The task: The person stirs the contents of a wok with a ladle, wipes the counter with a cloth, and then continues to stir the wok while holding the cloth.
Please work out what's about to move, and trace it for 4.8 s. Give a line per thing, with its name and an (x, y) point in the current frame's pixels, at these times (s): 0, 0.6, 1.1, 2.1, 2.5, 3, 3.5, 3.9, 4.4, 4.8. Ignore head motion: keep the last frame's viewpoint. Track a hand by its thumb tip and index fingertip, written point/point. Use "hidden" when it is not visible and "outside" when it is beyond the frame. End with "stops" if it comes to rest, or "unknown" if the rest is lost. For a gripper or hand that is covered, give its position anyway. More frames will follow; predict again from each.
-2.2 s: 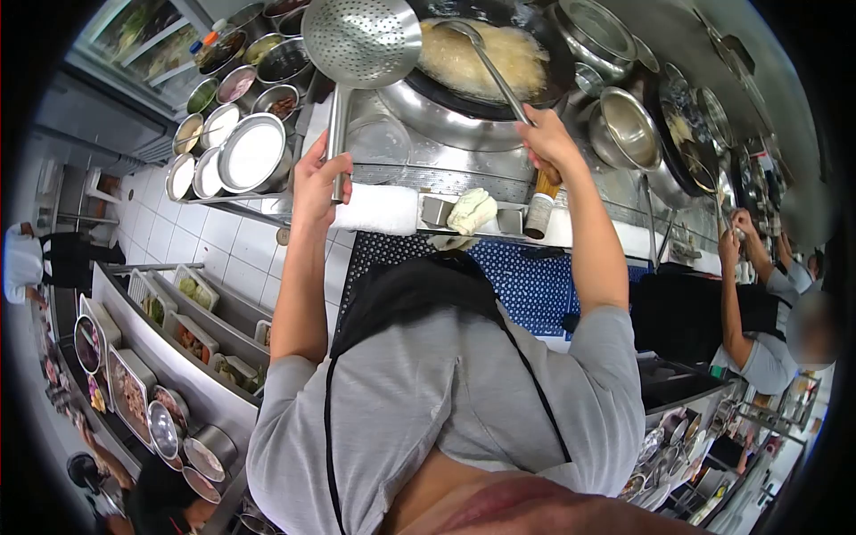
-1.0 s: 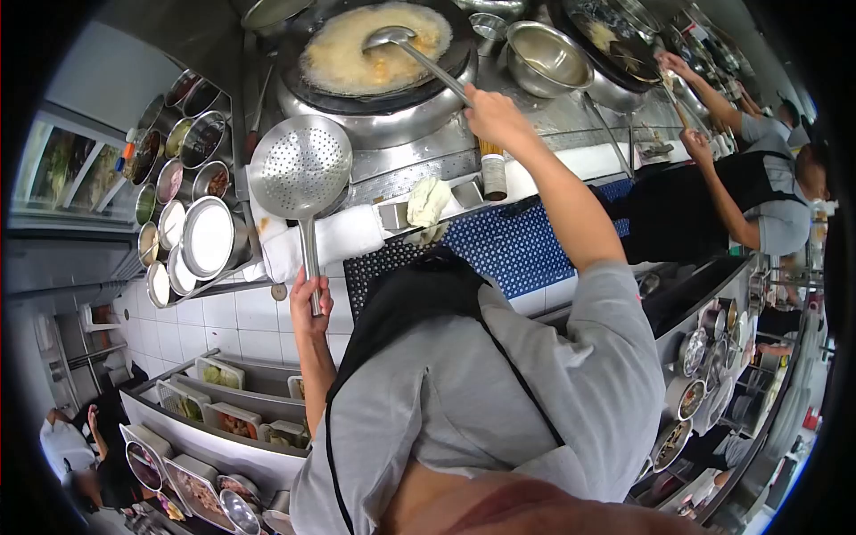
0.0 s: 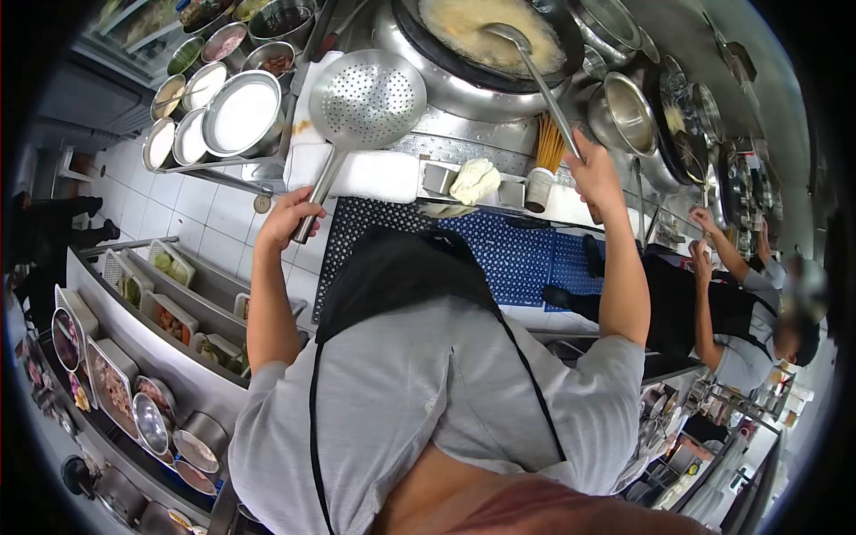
steel ladle with wooden handle: (547, 94) (567, 113) (556, 81) (547, 88) (592, 120) (555, 85) (527, 46) (531, 76) (560, 98) (567, 93)
left hand: (318, 209)/(323, 196) (307, 181)/(305, 162) (323, 282)/(322, 275) (329, 250)/(331, 244) (324, 256)/(328, 257) (333, 247)/(333, 240) (327, 281)/(330, 285) (332, 260)/(333, 256) (340, 254)/(339, 254) (337, 260)/(339, 263)
right hand: (570, 155)/(575, 129) (600, 190)/(608, 160) (566, 127)/(572, 113) (572, 142)/(575, 121) (628, 202)/(631, 167) (569, 135)/(575, 117) (530, 92)/(539, 80) (548, 119)/(552, 102) (597, 160)/(596, 130) (591, 148)/(593, 124)

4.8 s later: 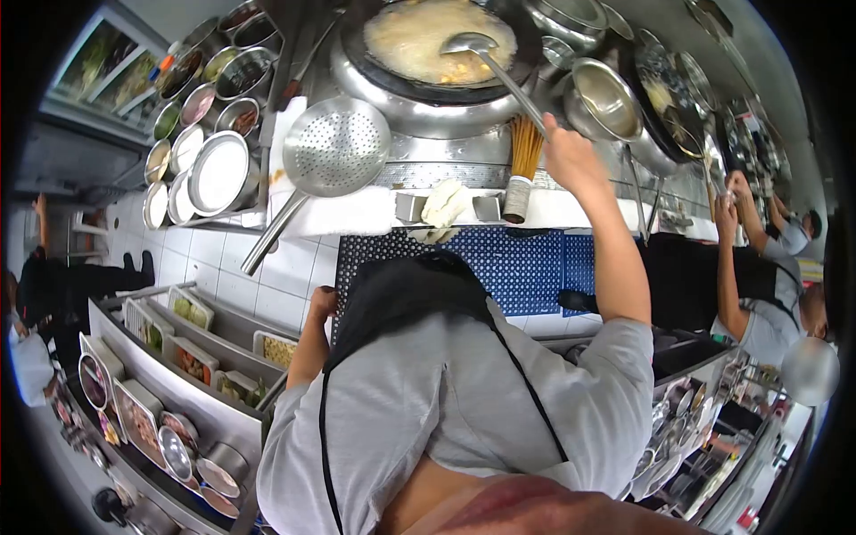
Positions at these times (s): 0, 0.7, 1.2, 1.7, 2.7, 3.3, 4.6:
steel ladle with wooden handle: (516, 94) (492, 63) (522, 107) (551, 133) (498, 66) (467, 76) (509, 76)
pale yellow cloth: (447, 203) (447, 203) (447, 203) (465, 190) (429, 91) (428, 117) (422, 120)
left hand: (336, 294)/(338, 296) (331, 297)/(334, 296) (386, 241)/(380, 237) (461, 203)/(456, 171) (432, 74)/(427, 78) (439, 102)/(435, 101) (426, 97)/(426, 103)
right hand: (552, 146)/(552, 120) (499, 89)/(502, 81) (533, 135)/(537, 106) (591, 187)/(590, 151) (517, 110)/(520, 86) (512, 126)/(498, 91) (531, 128)/(533, 102)

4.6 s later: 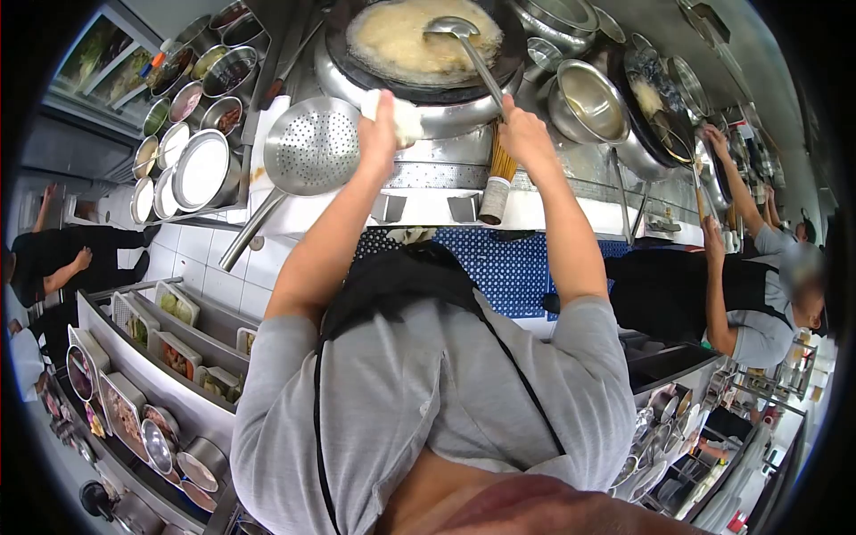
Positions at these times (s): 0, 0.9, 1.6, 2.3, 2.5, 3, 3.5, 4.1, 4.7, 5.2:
steel ladle with wooden handle: (486, 75) (492, 82) (448, 79) (478, 124) (476, 111) (453, 65) (438, 70) (509, 95) (517, 115) (459, 63)
pale yellow cloth: (396, 119) (343, 210) (318, 213) (321, 203) (331, 202) (319, 220) (319, 229) (340, 218) (346, 210) (326, 221)
left hand: (399, 96)/(401, 102) (338, 192)/(352, 187) (305, 195)/(323, 189) (314, 188)/(331, 179) (325, 186)/(341, 179) (311, 210)/(324, 197) (311, 216)/(323, 204) (334, 206)/(347, 196) (341, 198)/(355, 186) (321, 208)/(333, 195)
right hand: (507, 128)/(510, 101) (488, 116)/(491, 109) (473, 89)/(456, 93) (516, 190)/(515, 140) (520, 176)/(512, 135) (472, 116)/(474, 92) (471, 115)/(463, 84) (565, 162)/(544, 119) (558, 173)/(546, 132) (479, 114)/(482, 86)

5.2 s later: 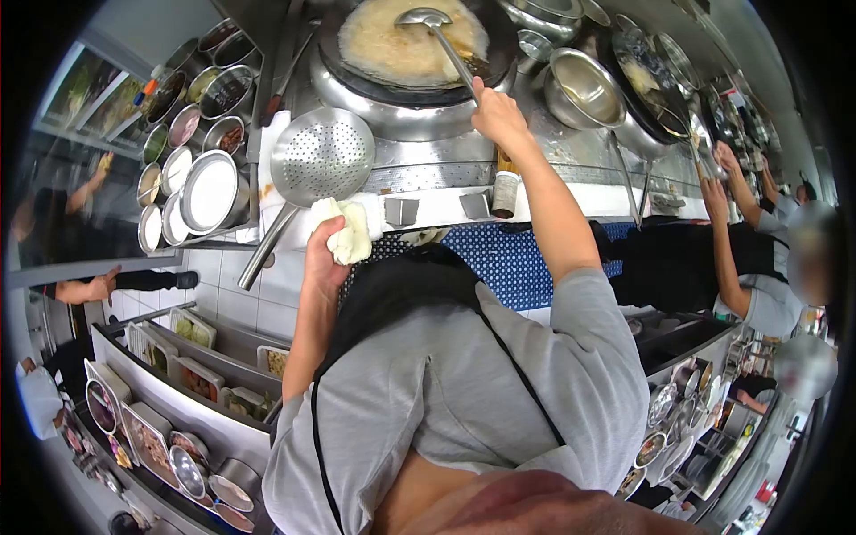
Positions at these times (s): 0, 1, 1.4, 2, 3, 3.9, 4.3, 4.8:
steel ladle with wooden handle: (457, 63) (487, 86) (532, 116) (478, 74) (493, 75) outside outside (461, 51)
pale yellow cloth: (344, 230) (360, 218) (364, 215) (353, 228) (351, 224) (355, 216) (388, 197) (371, 228)
left hand: (338, 218)/(348, 204) (357, 206)/(370, 196) (361, 203)/(374, 194) (348, 216)/(356, 200) (347, 214)/(356, 201) (349, 205)/(351, 199) (386, 187)/(389, 179) (369, 217)/(376, 204)
right hand: (482, 111)/(482, 84) (545, 147)/(532, 108) (587, 187)/(577, 140) (500, 126)/(500, 99) (565, 125)/(537, 88) outside (552, 14)/(556, 3) (465, 82)/(466, 66)

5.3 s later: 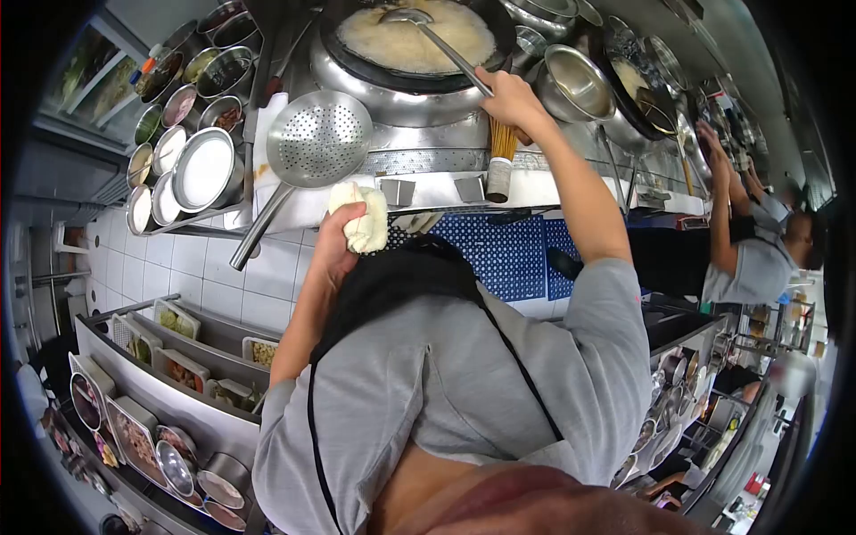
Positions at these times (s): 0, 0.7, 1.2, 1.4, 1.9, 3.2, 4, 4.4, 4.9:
steel ladle with wooden handle: (460, 63) (515, 98) (473, 50) (459, 45) (454, 72) (454, 72) (490, 88) (519, 96) (480, 60)
pale yellow cloth: (362, 217) (371, 203) (359, 215) (360, 219) (369, 213) (389, 206) (399, 195) (384, 191) (377, 204)
left hand: (358, 204)/(369, 195) (369, 191)/(377, 182) (356, 202)/(366, 196) (356, 205)/(366, 199) (368, 199)/(375, 193) (390, 193)/(394, 190) (401, 182)/(410, 175) (383, 180)/(392, 172) (374, 191)/(384, 186)
right hand: (492, 99)/(483, 68) (558, 154)/(546, 114) (493, 101)/(494, 74) (473, 88)/(475, 69) (523, 190)/(527, 210) (486, 233)/(495, 235) (494, 140)/(495, 124) (569, 165)/(566, 131) (511, 111)/(508, 83)

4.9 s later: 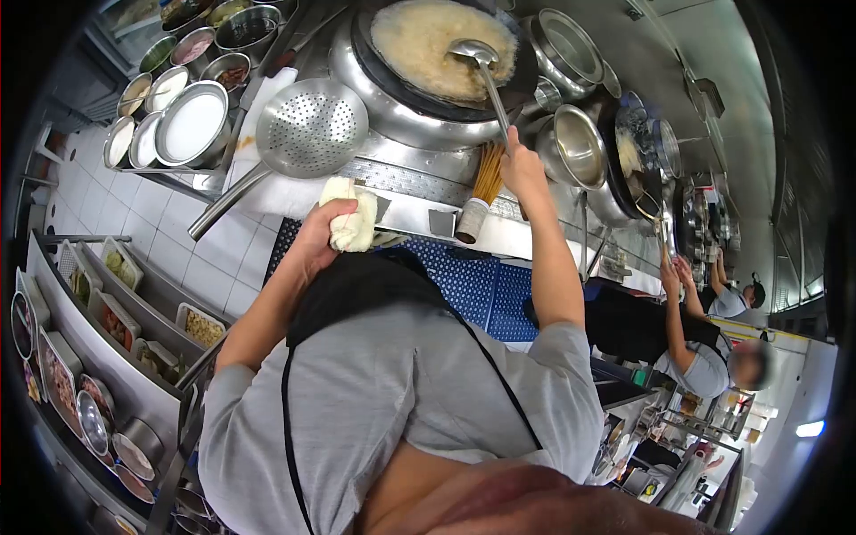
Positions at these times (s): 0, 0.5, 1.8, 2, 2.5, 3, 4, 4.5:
steel ladle with wooden handle: (496, 102) (467, 74) (467, 139) (467, 126) (458, 72) (446, 105) (476, 114) (455, 56)
pale yellow cloth: (350, 215) (363, 224) (297, 211) (296, 208) (280, 217) (283, 228) (306, 265) (263, 216)
left hand: (352, 202)/(362, 199) (365, 213)/(373, 206) (300, 203)/(319, 197) (298, 201)/(317, 196) (281, 205)/(299, 202) (288, 214)/(305, 215) (310, 258)/(322, 252) (263, 204)/(281, 201)
right hand: (508, 160)/(514, 132) (469, 119)/(480, 97) (478, 210)/(494, 170) (470, 182)/(487, 154) (451, 113)/(467, 94) (450, 127)/(457, 123) (481, 156)/(485, 131) (455, 90)/(457, 84)

